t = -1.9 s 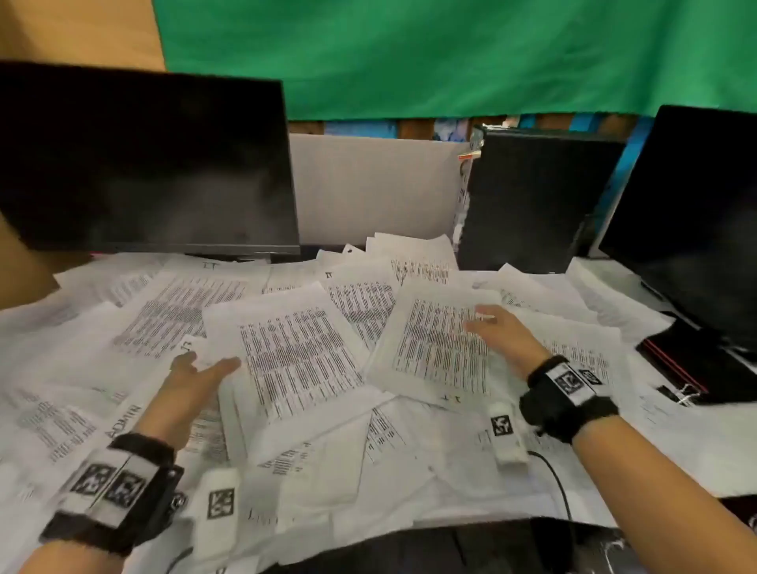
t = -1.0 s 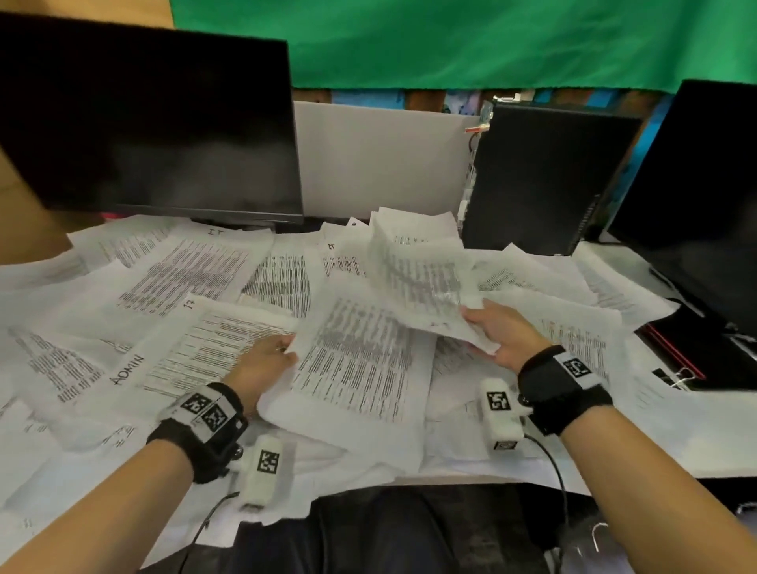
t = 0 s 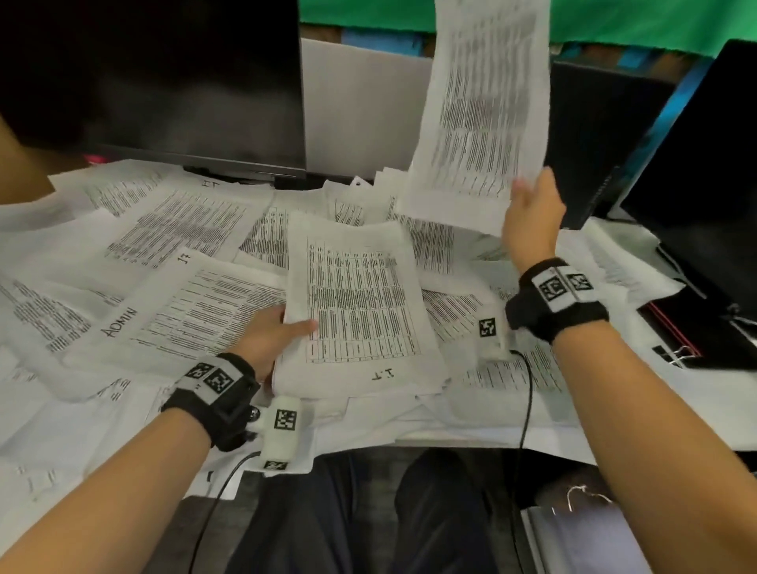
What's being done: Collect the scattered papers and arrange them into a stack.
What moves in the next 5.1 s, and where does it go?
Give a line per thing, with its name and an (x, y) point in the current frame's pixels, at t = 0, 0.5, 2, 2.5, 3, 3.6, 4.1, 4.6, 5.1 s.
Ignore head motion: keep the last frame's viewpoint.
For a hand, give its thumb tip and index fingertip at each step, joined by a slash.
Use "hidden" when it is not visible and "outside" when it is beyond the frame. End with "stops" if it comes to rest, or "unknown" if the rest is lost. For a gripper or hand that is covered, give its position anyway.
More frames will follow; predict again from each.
stack of printed papers: (357, 308) (345, 307) (336, 301) (408, 145) (385, 231) (362, 303) (364, 342) (362, 300) (355, 282)
printed table sheet: (428, 243) (428, 243) (427, 285) hidden hidden hidden hidden hidden hidden
printed table sheet: (459, 314) (459, 314) hidden hidden hidden (453, 281) (372, 276) hidden hidden
printed sheet marked Admin: hidden (518, 315) (518, 315) (518, 315) (518, 315) (518, 315) (518, 315) (490, 334) (523, 261)
left hand: (319, 325)/(311, 317) (312, 298)/(314, 304) (293, 314)/(292, 291) (324, 169)/(312, 129) (324, 231)/(309, 235) (312, 316)/(317, 316) (295, 286)/(315, 303) (324, 319)/(320, 303) (322, 306)/(315, 292)
right hand: (526, 181)/(525, 179) (398, 329)/(396, 341) (403, 327)/(396, 314) (446, 209)/(442, 188) (425, 252)/(425, 240) (493, 285)/(504, 277) (430, 302)/(426, 305) (501, 312)/(532, 295) (576, 260)/(568, 262)

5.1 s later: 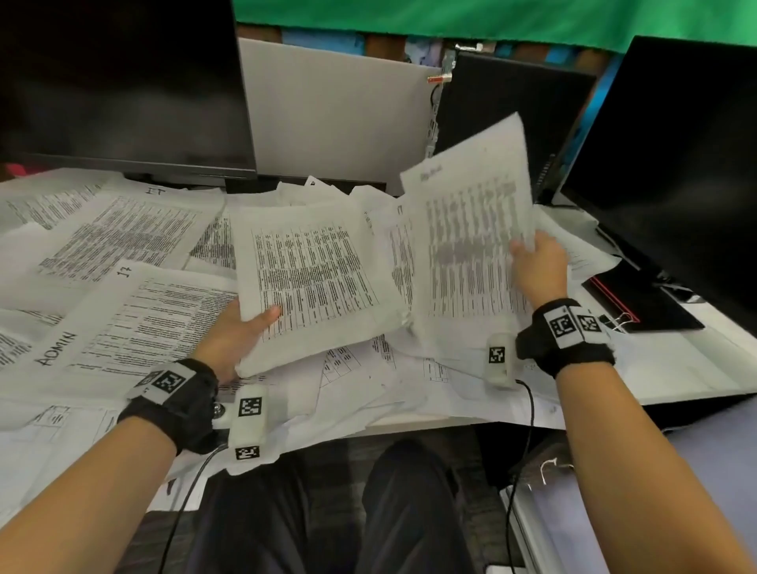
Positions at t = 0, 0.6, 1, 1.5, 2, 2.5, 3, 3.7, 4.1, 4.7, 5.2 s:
stack of printed papers: (313, 278) (325, 346) (325, 300) (329, 300) (314, 327) (323, 302) (332, 308) (305, 308) (318, 298) (390, 135) (369, 129)
printed sheet marked Admin: (471, 243) (335, 256) hidden hidden hidden hidden hidden hidden hidden hidden hidden
printed table sheet: hidden (429, 228) (407, 266) (452, 189) (348, 232) hidden hidden hidden hidden hidden hidden
printed table sheet: (524, 311) (524, 311) (524, 311) (524, 311) (524, 311) (524, 311) (513, 302) (350, 235) (284, 295) hidden hidden
left hand: (281, 305)/(274, 292) (263, 274)/(266, 296) (288, 324)/(283, 308) (289, 333)/(278, 308) (272, 298)/(275, 303) (295, 316)/(285, 308) (289, 325)/(278, 300) (269, 304)/(269, 297) (274, 314)/(284, 309) (284, 191)/(261, 140) (316, 128)/(308, 114)
right hand: (521, 240)/(515, 243) (389, 248)/(397, 251) (399, 249)/(429, 238) (491, 227)/(491, 203) (385, 264)/(378, 250) (361, 288)/(367, 286) (467, 332)/(467, 328) (326, 262)/(323, 252) (334, 272)/(346, 262) (415, 184)/(425, 152) (411, 131)/(417, 109)

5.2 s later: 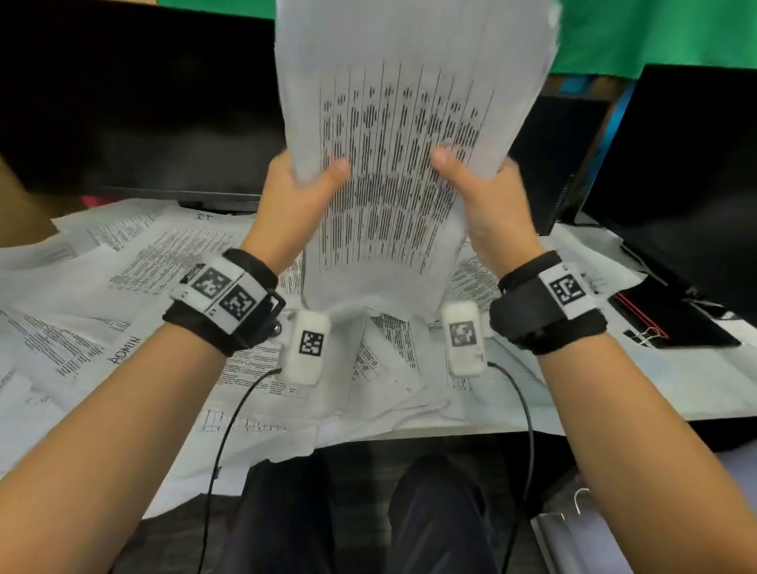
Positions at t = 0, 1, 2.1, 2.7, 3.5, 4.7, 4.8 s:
stack of printed papers: (396, 160) (378, 309) (366, 332) (373, 306) (376, 279) (380, 293) (380, 290)
printed sheet marked I.T.: (473, 275) (495, 271) (367, 297) hidden hidden hidden hidden
printed sheet marked ADMIN IT: (148, 337) (148, 337) (148, 337) (148, 337) (148, 337) (201, 300) (235, 259)
left hand: (352, 160)/(346, 149) (335, 315)/(327, 325) (323, 330)/(330, 328) (325, 306)/(317, 316) (301, 310)/(300, 307) (198, 308)/(178, 282) (201, 257)/(194, 239)
right hand: (433, 160)/(437, 141) (442, 296)/(456, 280) (406, 337)/(401, 330) (422, 357)/(371, 339) (402, 308)/(400, 312) (398, 314)/(419, 297) (399, 315)/(417, 296)

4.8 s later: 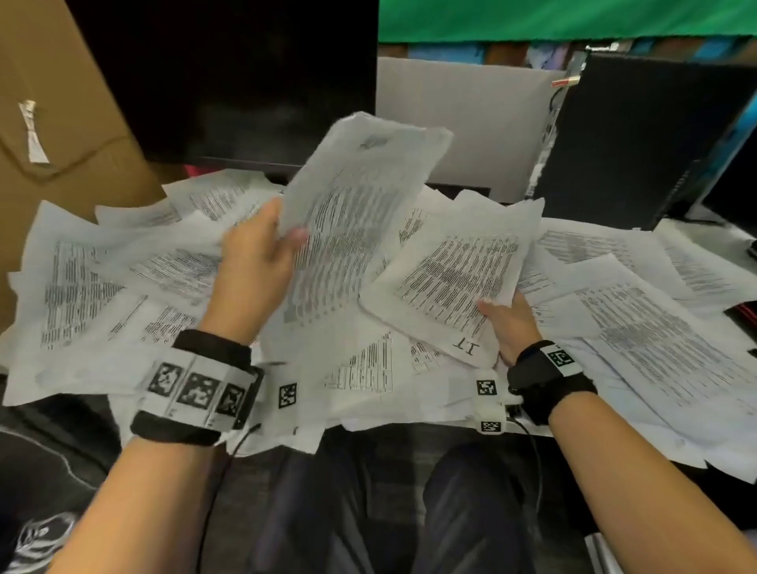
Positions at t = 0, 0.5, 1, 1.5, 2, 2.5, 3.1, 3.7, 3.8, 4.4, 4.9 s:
stack of printed papers: (455, 275) (442, 309) (429, 301) (427, 298) (450, 308) (437, 297) (430, 296) (426, 329) (428, 318) (468, 166) (496, 141)
printed sheet marked ADMIN IT: (349, 225) (416, 261) (430, 295) hidden hidden hidden hidden hidden hidden hidden hidden
printed sheet marked IT: (271, 225) (271, 225) (271, 225) (278, 225) (444, 206) hidden hidden hidden hidden hidden hidden
printed table sheet: hidden hidden hidden hidden (282, 257) (282, 257) (268, 181) (440, 248) (430, 267) hidden hidden
left hand: (301, 224)/(295, 206) (377, 219)/(366, 222) (397, 264)/(373, 279) (318, 274)/(299, 272) (409, 275)/(443, 260) (386, 220)/(373, 228) (284, 215)/(276, 213) (379, 248)/(378, 233) (366, 266)/(367, 254) (393, 173)/(383, 153) (443, 35)/(441, 12)
right hand: (475, 302)/(495, 285) (473, 289)/(473, 281) (460, 305)/(474, 301) (467, 300)/(469, 295) (483, 284)/(475, 295) (458, 304)/(470, 290) (462, 310)/(465, 297) (480, 287)/(469, 295) (504, 281)/(477, 288) (502, 217)/(509, 192) (552, 55)/(567, 38)

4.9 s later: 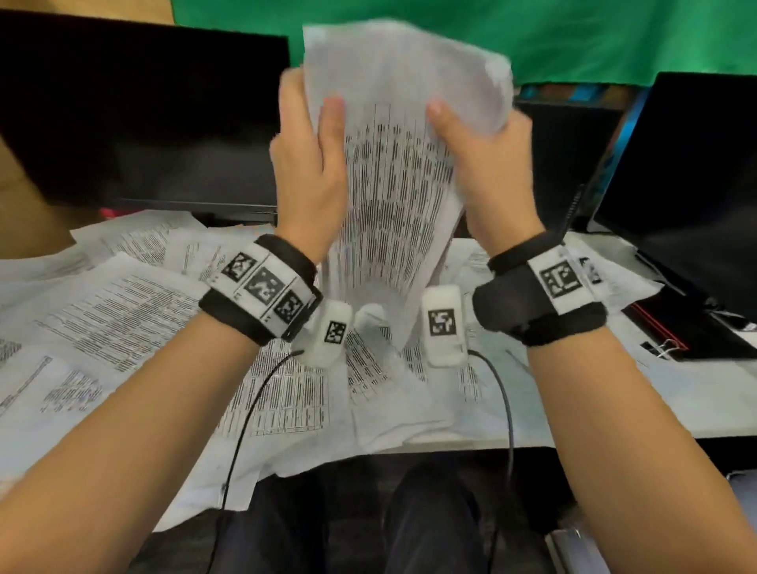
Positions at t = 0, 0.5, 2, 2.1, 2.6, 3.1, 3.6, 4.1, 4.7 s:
stack of printed papers: (393, 183) (369, 240) (381, 313) (383, 313) (381, 318) (373, 264) (432, 249) (348, 315) (362, 324)
printed table sheet: (415, 255) (415, 255) (415, 255) (415, 255) (415, 255) (415, 255) (415, 255) (415, 255) (406, 108)
left hand: (329, 94)/(326, 74) (334, 272)/(313, 276) (318, 331)/(326, 311) (317, 330)/(324, 316) (310, 337)/(316, 331) (338, 262)/(335, 263) (375, 313)/(368, 304) (314, 327)/(303, 330) (317, 326)/(313, 331)
right hand: (430, 110)/(439, 97) (398, 281)/(402, 276) (411, 344)/(413, 355) (413, 346)/(412, 354) (412, 345)/(410, 351) (417, 309)/(417, 283) (424, 313)/(431, 297) (451, 278)/(448, 286) (455, 155)/(445, 142)

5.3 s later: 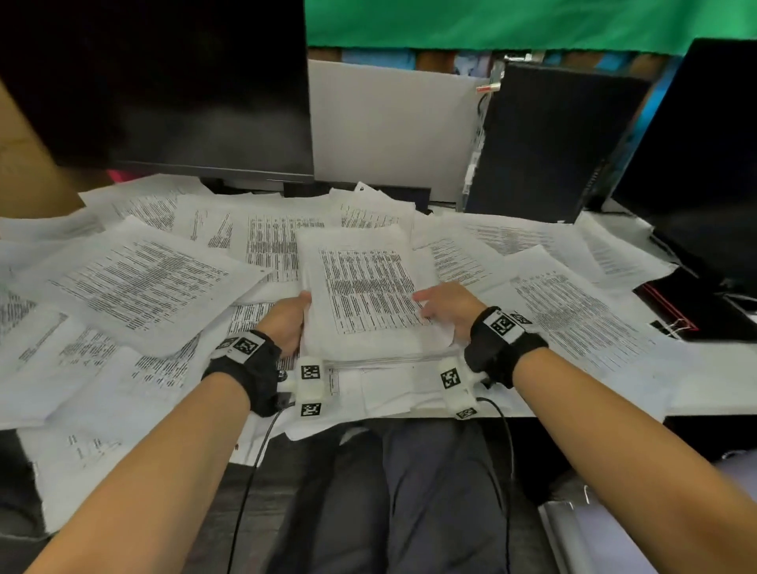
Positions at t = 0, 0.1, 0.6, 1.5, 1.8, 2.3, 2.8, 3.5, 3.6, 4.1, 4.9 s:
stack of printed papers: (369, 293) (369, 296) (372, 295) (401, 272) (397, 315) (397, 294) (396, 286) (396, 299) (394, 308) (403, 292) (399, 292)
printed table sheet: (459, 258) (459, 258) (459, 258) (546, 127) (403, 258) hidden hidden hidden hidden hidden hidden
printed sheet marked H.R.: hidden hidden hidden hidden hidden (467, 250) (472, 239) (437, 246) (416, 266) hidden hidden
printed table sheet: hidden hidden hidden hidden hidden hidden hidden hidden hidden (470, 283) (533, 148)
left hand: (310, 292)/(328, 303) (306, 292)/(320, 306) (323, 296)/(318, 298) (358, 281)/(345, 268) (351, 290)/(355, 292) (361, 288)/(351, 296) (355, 289)/(348, 284) (337, 266)/(360, 293) (332, 266)/(358, 292) (361, 291)/(352, 296) (358, 286)/(351, 296)
right hand: (422, 312)/(413, 298) (424, 314)/(415, 298) (424, 306)/(422, 290) (576, 184)/(572, 188) (456, 267)/(455, 282) (461, 261)/(462, 272) (462, 268)/(457, 273) (474, 248)/(469, 256) (464, 257)/(461, 263) (472, 260)/(494, 255) (533, 216)/(539, 213)

